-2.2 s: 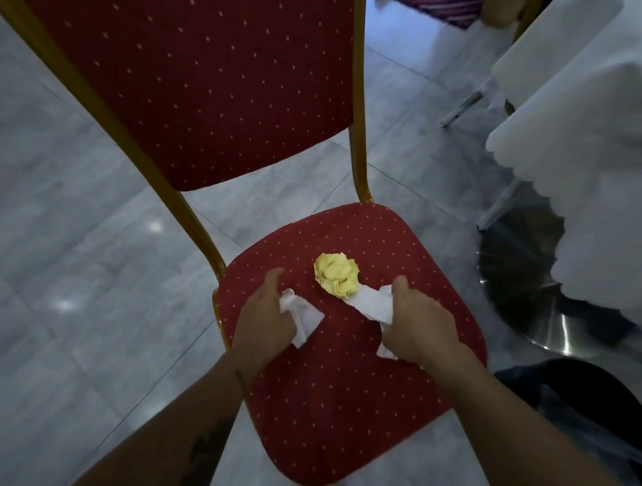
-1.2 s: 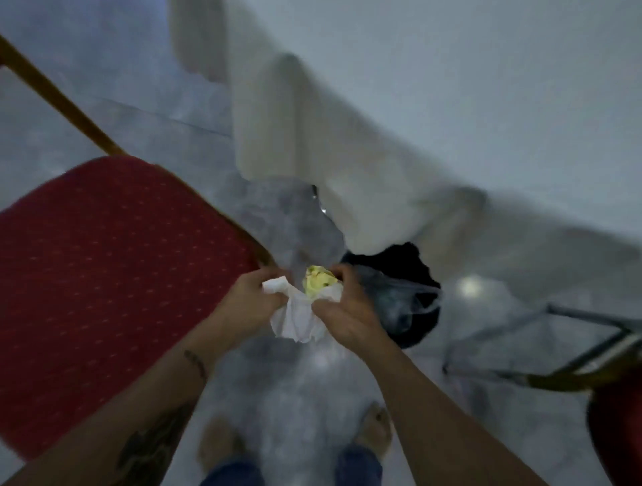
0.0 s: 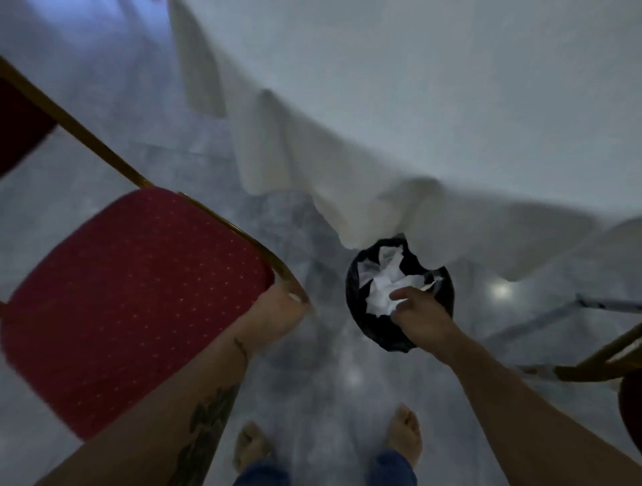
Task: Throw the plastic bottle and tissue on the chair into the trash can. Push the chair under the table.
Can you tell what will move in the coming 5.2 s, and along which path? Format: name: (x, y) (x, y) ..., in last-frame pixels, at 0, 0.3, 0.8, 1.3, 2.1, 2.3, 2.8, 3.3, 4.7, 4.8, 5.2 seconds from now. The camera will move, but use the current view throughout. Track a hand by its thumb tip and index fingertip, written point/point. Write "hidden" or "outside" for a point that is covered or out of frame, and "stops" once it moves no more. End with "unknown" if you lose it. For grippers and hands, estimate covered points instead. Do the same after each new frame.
red chair with gold frame: (130, 291) (130, 291) (130, 291) outside outside outside outside outside (115, 209) (116, 213) (123, 212)
left hand: (298, 302)/(306, 298) (152, 309)/(171, 284) unknown
right hand: (400, 316)/(395, 304) (314, 322)/(305, 297) unknown

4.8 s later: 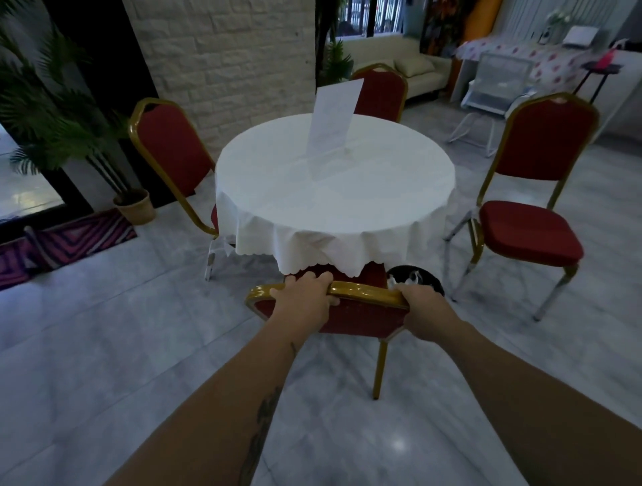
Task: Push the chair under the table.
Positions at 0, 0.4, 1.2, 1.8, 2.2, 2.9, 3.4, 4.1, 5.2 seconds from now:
red chair with gold frame: (341, 316) (343, 312) (413, 277) stops
red chair with gold frame, wrapped legs: (530, 210) (530, 210) (530, 210) (530, 210) (530, 210) (530, 210) (519, 184) (511, 205) (518, 225)
left hand: (335, 300)/(327, 293) (345, 289)/(334, 282) (519, 226)/(510, 223) (620, 117)/(618, 116) outside (632, 88)/(621, 86) (606, 82)/(607, 86) (589, 99)/(565, 99) outside
right hand: (410, 313)/(398, 304) (400, 315)/(402, 288) (567, 257)/(556, 237) outside outside outside (616, 106)/(608, 95) (605, 118)/(607, 116) outside/(636, 124)

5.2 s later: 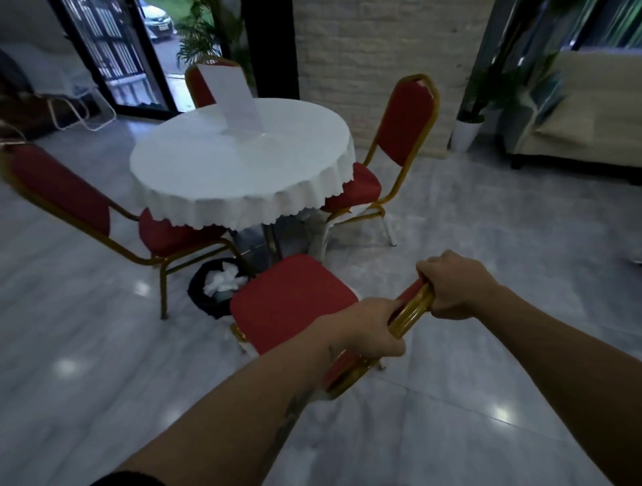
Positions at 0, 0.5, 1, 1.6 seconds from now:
red chair with gold frame, wrapped legs: (321, 321) (315, 307) (318, 284) (312, 261)
left hand: (404, 348)/(405, 329) (314, 359)/(339, 337) (293, 292)/(297, 285) (303, 240)/(304, 237)
right hand: (427, 302)/(426, 287) (381, 314)/(391, 298) (360, 260)/(360, 249) (355, 218)/(353, 201)

